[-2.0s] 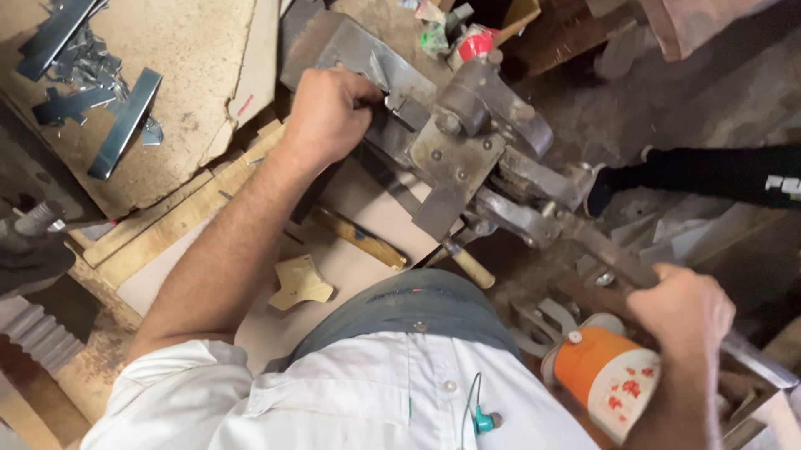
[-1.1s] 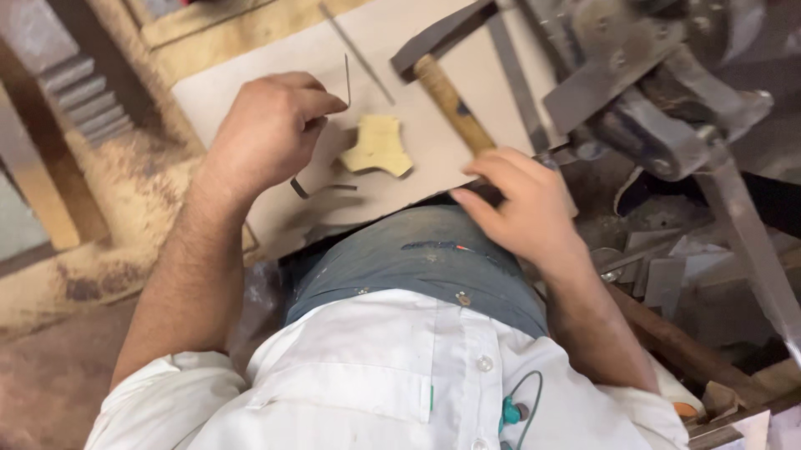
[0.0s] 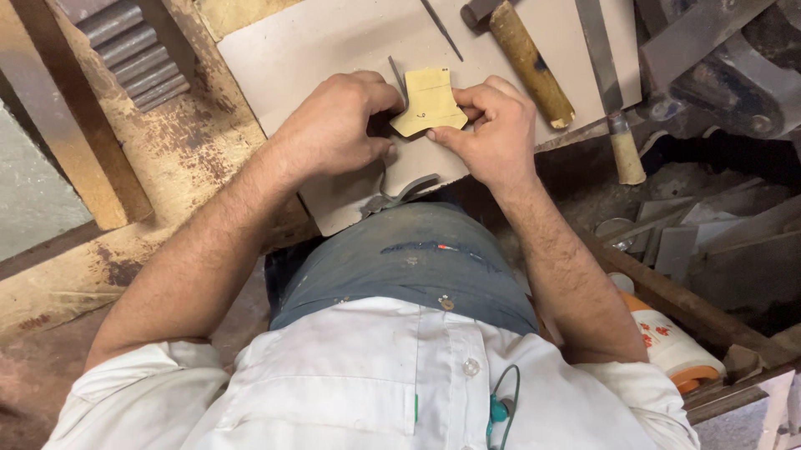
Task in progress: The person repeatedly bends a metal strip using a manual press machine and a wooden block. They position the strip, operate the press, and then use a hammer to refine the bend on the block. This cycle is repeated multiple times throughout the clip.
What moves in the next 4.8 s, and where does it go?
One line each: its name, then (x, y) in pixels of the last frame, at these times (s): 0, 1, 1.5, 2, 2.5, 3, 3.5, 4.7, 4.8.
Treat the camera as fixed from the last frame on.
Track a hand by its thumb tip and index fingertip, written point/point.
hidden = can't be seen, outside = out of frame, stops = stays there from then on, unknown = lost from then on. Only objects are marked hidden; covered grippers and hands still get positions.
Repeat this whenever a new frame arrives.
bent dark metal strip: (396, 110) (367, 130) (363, 135) (393, 117) (425, 110) (467, 104) (475, 107) outside outside
shaped yellow wooden block: (429, 104) (413, 137) (446, 152) (429, 151) (446, 160) (502, 168) (513, 174) (406, 191) (406, 191)
long steel press lever: outside outside outside outside outside outside outside (741, 290) (743, 296)
left hand: (390, 151)/(396, 110) (373, 174)/(361, 147) (363, 172)/(351, 170) (386, 153)/(391, 134) (408, 149)/(423, 125) (449, 135)/(453, 122) (459, 120)/(464, 120) outside outside
right hand: (430, 131)/(449, 94) (437, 119)/(463, 119) (464, 165)/(461, 111) (439, 178)/(446, 117) (439, 196)/(460, 126) (438, 194)/(497, 132) (458, 190)/(505, 136) (683, 242)/(718, 241) (684, 252)/(708, 254)

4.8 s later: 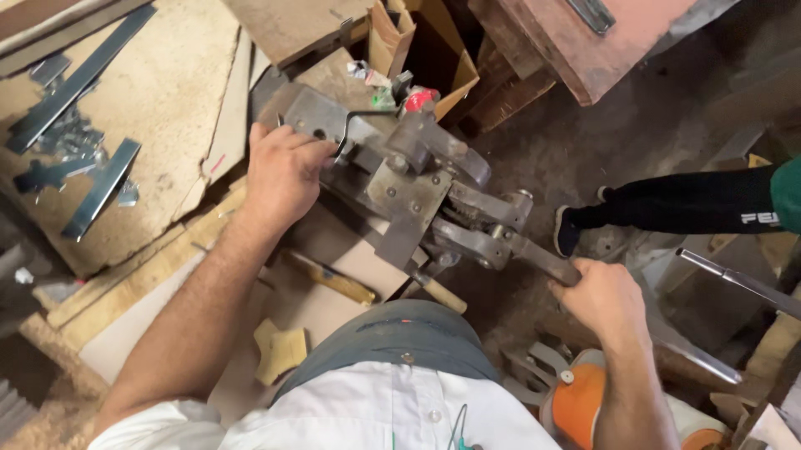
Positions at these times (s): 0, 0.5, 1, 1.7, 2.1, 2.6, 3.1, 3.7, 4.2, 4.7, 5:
bent dark metal strip: (348, 122) (355, 129) (355, 136) (357, 149) (358, 155) (354, 138) (279, 233) (253, 339) (289, 328) (307, 319) (309, 316)
shaped yellow wooden block: (279, 350) (279, 350) (279, 350) (279, 350) (279, 350) (279, 350) (279, 350) (271, 381) (289, 379) (302, 372) (310, 365)
long steel press lever: (607, 296) (617, 322) (621, 322) (628, 324) (624, 328) (624, 321) (531, 259) stops
left hand: (320, 163)/(332, 155) (314, 163)/(329, 159) (314, 171)/(332, 163) (307, 164)/(333, 161) (306, 166)/(329, 166) (311, 159)/(338, 154) (271, 252)/(271, 253) (240, 337)/(249, 344) (276, 328)/(281, 339) (298, 327)/(301, 331) (303, 325)/(309, 327)
right hand: (551, 286)/(573, 277) (561, 302)/(583, 295) (576, 311)/(588, 301) (585, 316)/(593, 302) (578, 319)/(592, 309) (565, 310)/(587, 304) (353, 347)/(350, 307) (312, 378)/(306, 333) (314, 388)/(314, 337) (312, 391)/(318, 337) (334, 376)/(316, 328)

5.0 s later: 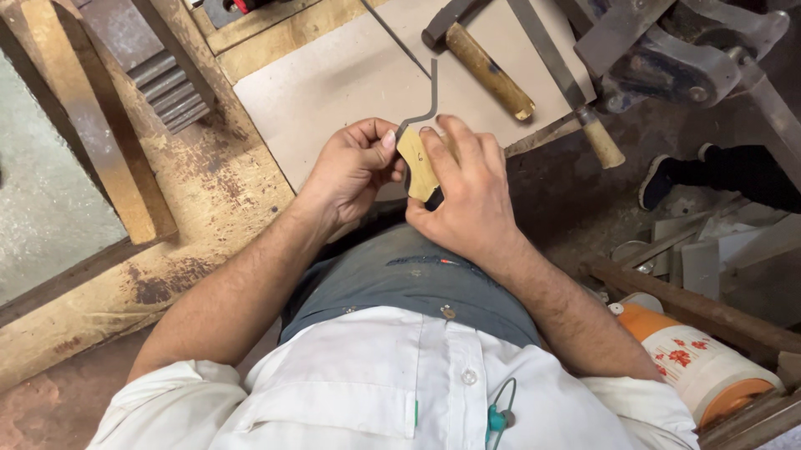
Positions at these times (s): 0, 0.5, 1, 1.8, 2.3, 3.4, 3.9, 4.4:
bent dark metal strip: (404, 125) (412, 143) (410, 136) (408, 124) (449, 89) outside outside outside
shaped yellow wooden block: (419, 160) (430, 163) (416, 167) (393, 140) (379, 140) stops
long steel press lever: (776, 119) (776, 119) (776, 119) (776, 119) (776, 119) (782, 283) (766, 283) (762, 272)
left hand: (395, 134)/(400, 139) (406, 157)/(399, 153) (386, 190)/(406, 177) (369, 191)/(387, 183) (406, 130)/(426, 113) outside stops
right hand: (419, 197)/(424, 131) (432, 186)/(435, 127) (454, 185)/(405, 122) (426, 161)/(414, 155) (537, 90)/(552, 77) (741, 270)/(753, 252) (747, 293)/(759, 270) (729, 273)/(746, 263)

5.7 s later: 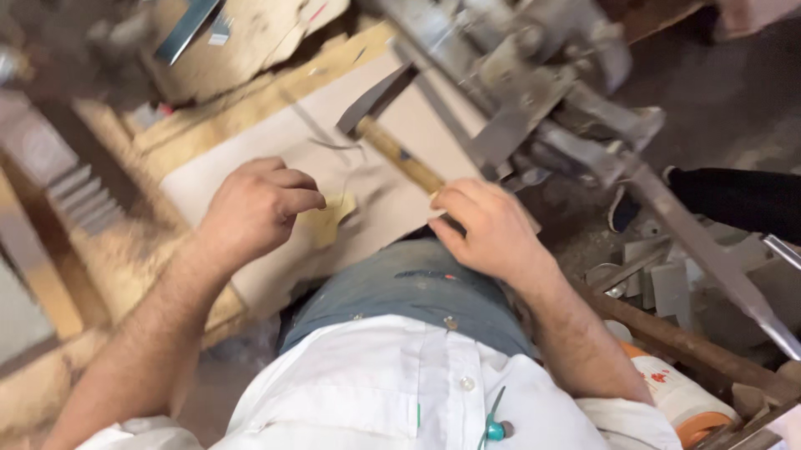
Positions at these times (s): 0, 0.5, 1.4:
bent dark metal strip: (344, 169) (276, 243) (334, 204)
shaped yellow wooden block: (330, 217) (297, 235) (355, 219)
left hand: (289, 213)/(321, 205) (264, 238)/(253, 218) (339, 217)/(336, 220)
right hand: (436, 223)/(438, 203) (364, 230)/(323, 200) (373, 232)/(396, 171)

